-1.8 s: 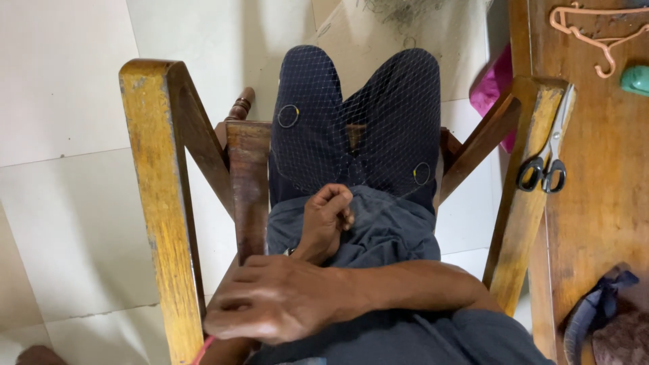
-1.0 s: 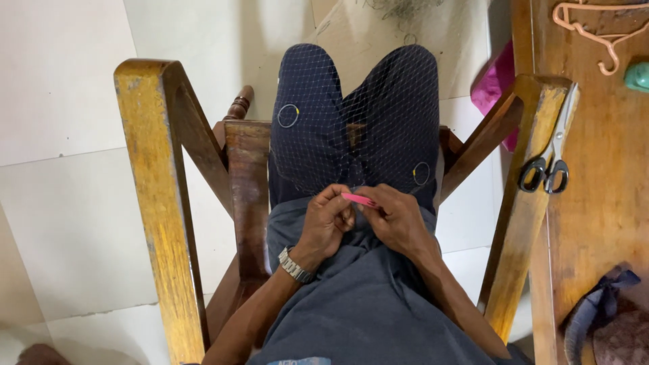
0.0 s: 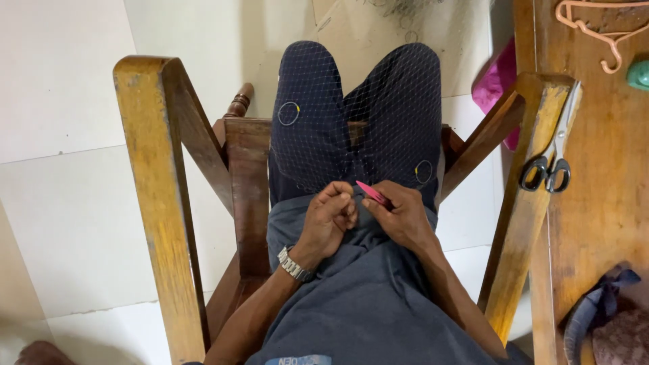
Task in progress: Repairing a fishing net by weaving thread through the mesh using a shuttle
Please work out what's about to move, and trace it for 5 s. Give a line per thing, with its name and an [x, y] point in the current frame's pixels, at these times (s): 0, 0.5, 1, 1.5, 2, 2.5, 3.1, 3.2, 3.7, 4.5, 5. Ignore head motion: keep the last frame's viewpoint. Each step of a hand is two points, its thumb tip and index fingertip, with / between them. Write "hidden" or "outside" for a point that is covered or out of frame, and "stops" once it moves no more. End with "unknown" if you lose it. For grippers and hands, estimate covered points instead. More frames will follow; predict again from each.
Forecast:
pink netting shuttle: [373, 194] [400, 174] [392, 14] [143, 338] [113, 305] [100, 310] [99, 286] [101, 281] [98, 312] [359, 121] [394, 163]
left hand: [349, 196]/[350, 192] [358, 210]/[350, 183] [363, 207]/[354, 190] [353, 206]/[343, 199] [346, 205]/[334, 197] [341, 207]/[335, 201] [345, 202]/[335, 197] [345, 202]/[336, 198] [351, 204]/[336, 200] [359, 211]/[349, 196] [353, 207]/[345, 186]
right hand: [366, 201]/[367, 198] [384, 183]/[382, 177] [376, 32]/[362, 37] [167, 323]/[146, 314] [151, 290]/[136, 279] [135, 297]/[119, 283] [140, 275]/[125, 262] [142, 273]/[128, 256] [133, 301]/[118, 286] [351, 141]/[350, 135] [390, 177]/[379, 165]

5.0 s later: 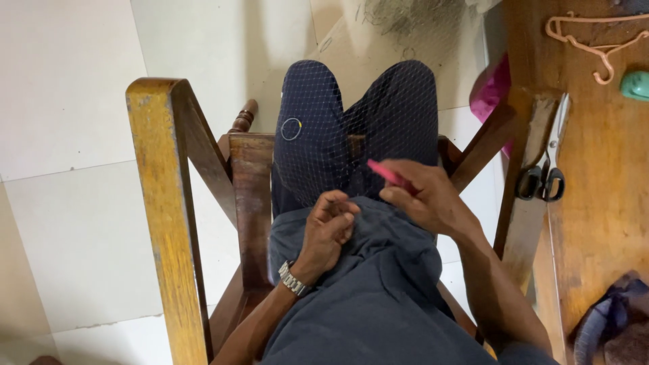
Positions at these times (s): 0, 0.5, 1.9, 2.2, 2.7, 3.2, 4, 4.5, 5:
pink netting shuttle: [388, 174] [162, 343] [123, 338] [223, 205] [366, 206] [370, 208] [327, 185] [319, 165] [388, 172]
left hand: [352, 218]/[344, 197] [348, 213]/[332, 211] [342, 203]/[325, 210] [339, 210]/[324, 213] [341, 208]/[323, 207] [344, 205]/[325, 207] [348, 204]/[330, 207] stops
right hand: [385, 188]/[374, 177] [186, 338]/[163, 327] [150, 325]/[133, 321] [265, 215]/[263, 204] [384, 212]/[374, 203] [390, 216]/[382, 207] [335, 201]/[336, 184] [332, 167]/[321, 165] [380, 178]/[373, 183]

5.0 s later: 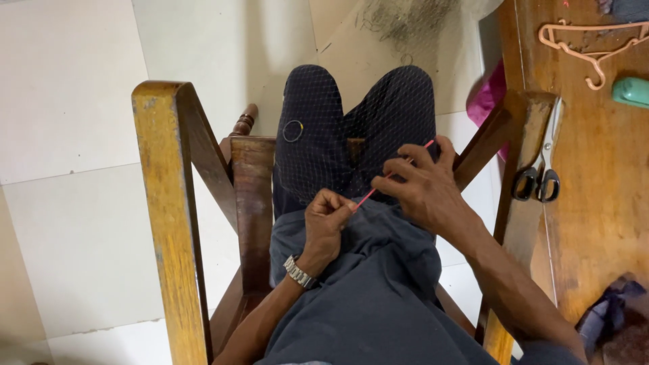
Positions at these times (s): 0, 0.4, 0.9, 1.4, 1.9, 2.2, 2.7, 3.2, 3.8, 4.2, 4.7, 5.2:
pink netting shuttle: [391, 174] [354, 246] [273, 353] [241, 353] [220, 319] [252, 312] [377, 188] [322, 207] [285, 351] [264, 363] [331, 293] [374, 194]
left hand: [354, 206]/[336, 208] [356, 208]/[338, 209] [357, 212]/[335, 217] [355, 222]/[338, 223] [356, 230]/[337, 223] [331, 202]/[339, 215] [331, 198]/[340, 209] [340, 200]/[342, 210] [339, 203]/[342, 210] [342, 208]/[343, 207] [347, 217]/[347, 197] [344, 213]/[346, 194]
right hand: [384, 181]/[377, 186] [360, 232]/[342, 223] [286, 341]/[282, 344] outside [242, 337]/[220, 349] [308, 256]/[272, 264] [397, 179]/[387, 180] [343, 215]/[337, 203] [303, 330]/[292, 329] [278, 364]/outside [371, 291]/[357, 285] [393, 190]/[384, 191]

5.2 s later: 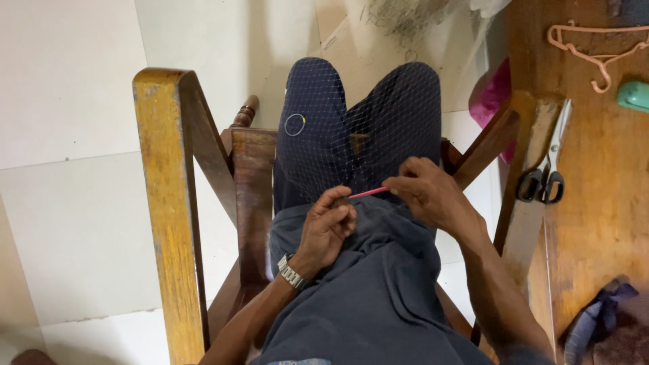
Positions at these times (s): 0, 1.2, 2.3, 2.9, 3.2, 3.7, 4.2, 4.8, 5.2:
pink netting shuttle: [375, 191] [297, 208] [362, 34] [367, 48] [360, 45] [359, 41] [363, 39] [368, 51] [367, 51]
left hand: [345, 209]/[346, 190] [341, 209]/[343, 195] [344, 212]/[336, 207] [340, 206]/[339, 202] [344, 209]/[338, 206] [340, 203]/[343, 196] [328, 192]/[329, 188] [337, 207]/[331, 205] [341, 210]/[327, 204]
right hand: [395, 186]/[385, 188] [314, 201]/[308, 196] [361, 27]/[354, 36] [366, 48]/[359, 54] [359, 43]/[353, 48] [358, 32]/[349, 44] [362, 35]/[355, 42] [365, 45]/[360, 52] [365, 47]/[361, 51]

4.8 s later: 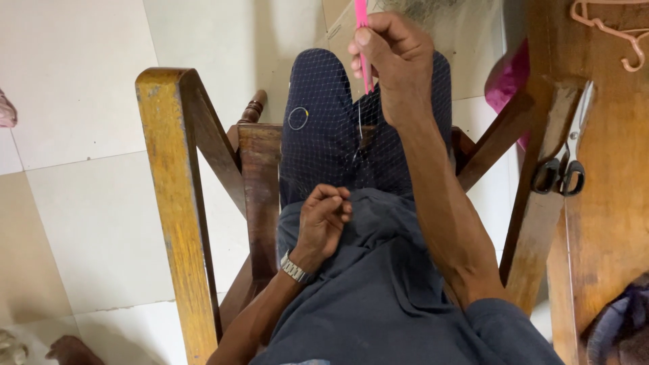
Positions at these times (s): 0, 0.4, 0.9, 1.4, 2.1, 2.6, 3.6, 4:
pink netting shuttle: [363, 36] [362, 37] [371, 34] [364, 43] [239, 50] [185, 136] [372, 205] [359, 197]
left hand: [341, 200]/[335, 197] [345, 202]/[331, 197] [345, 200]/[349, 187] [349, 205]/[345, 202] stops
right hand: [360, 30]/[356, 38] [360, 32]/[356, 37] [369, 21]/[364, 28] [359, 16]/[356, 23] [256, 78]/[253, 84] [220, 143]/[215, 145] [390, 212]/[383, 205] [380, 208]/[373, 194]

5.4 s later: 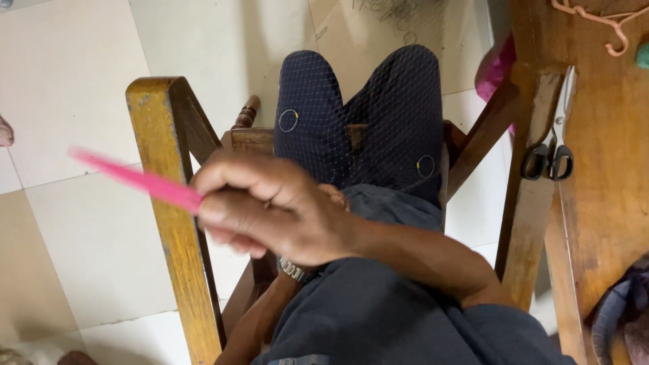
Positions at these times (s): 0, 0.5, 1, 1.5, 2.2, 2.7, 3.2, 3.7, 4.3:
pink netting shuttle: [152, 184] [296, 52] [124, 283] [225, 328] [370, 187] [330, 199] [217, 272] [395, 26] [350, 129]
left hand: [341, 201]/[337, 197] [335, 201]/[331, 194] [306, 196]/[332, 193] [336, 197]/[335, 190] [332, 192]/[334, 188] [336, 192]/[338, 189] [336, 199]/[338, 190] [330, 192]/[334, 196] [327, 187]/[334, 185]
right hand: [215, 205]/[213, 221] [291, 46]/[289, 65] [173, 254]/[152, 260] [254, 295]/[248, 294] [391, 182]/[386, 188] [350, 197]/[341, 186] [259, 200]/[254, 206] outside [372, 126]/[365, 125]

